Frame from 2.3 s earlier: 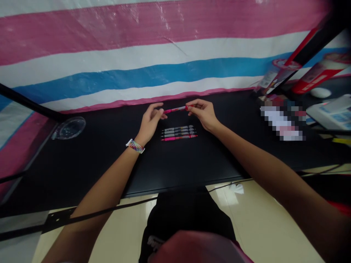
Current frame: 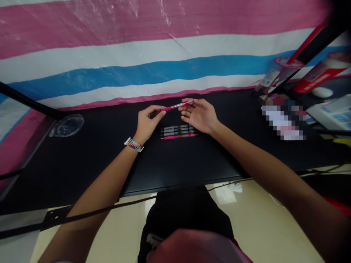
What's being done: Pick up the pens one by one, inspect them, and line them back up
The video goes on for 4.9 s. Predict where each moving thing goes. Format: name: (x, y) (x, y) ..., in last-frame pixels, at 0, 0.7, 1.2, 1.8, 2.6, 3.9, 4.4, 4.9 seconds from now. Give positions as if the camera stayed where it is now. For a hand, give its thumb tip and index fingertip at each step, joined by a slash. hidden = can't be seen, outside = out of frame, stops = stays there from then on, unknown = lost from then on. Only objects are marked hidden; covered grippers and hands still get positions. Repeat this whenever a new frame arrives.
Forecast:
pink pen with clear barrel: (176, 106) (175, 112) (178, 123) stops
pink pen with clear barrel: (179, 136) (179, 136) (179, 136) (178, 137) (180, 119) (175, 109) stops
left hand: (167, 111)/(166, 109) (167, 115)/(166, 110) (171, 124)/(171, 125) (169, 123)/(171, 124) (174, 119)/(172, 123) (168, 110)/(164, 113) (164, 109)/(162, 113) (158, 104)/(157, 115)
right hand: (193, 98)/(185, 103) (183, 113)/(183, 111) (188, 122)/(184, 123) (180, 133)/(180, 136) (177, 120)/(178, 119) (183, 109)/(184, 106) (185, 106)/(186, 105) (187, 106)/(188, 103)

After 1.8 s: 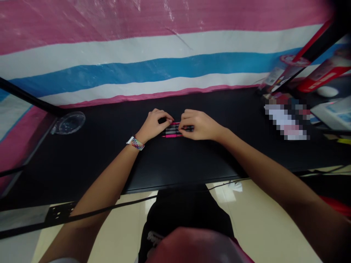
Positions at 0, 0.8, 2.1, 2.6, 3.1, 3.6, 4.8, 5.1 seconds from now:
pink pen with clear barrel: (180, 135) (182, 117) (176, 107) (177, 106) (176, 104) (177, 102) (176, 106) (177, 106)
left hand: (171, 121)/(173, 122) (176, 116)/(173, 121) (170, 108)/(166, 110) (166, 106)/(164, 111) (160, 101)/(159, 113) (158, 99)/(158, 111) (168, 111)/(162, 100) (165, 106)/(165, 114)
right hand: (182, 130)/(182, 134) (179, 118)/(179, 117) (185, 106)/(186, 104) (187, 104)/(188, 103) (189, 103)/(190, 101) (196, 99)/(197, 97) (186, 104)/(188, 102) (188, 105)/(188, 102)

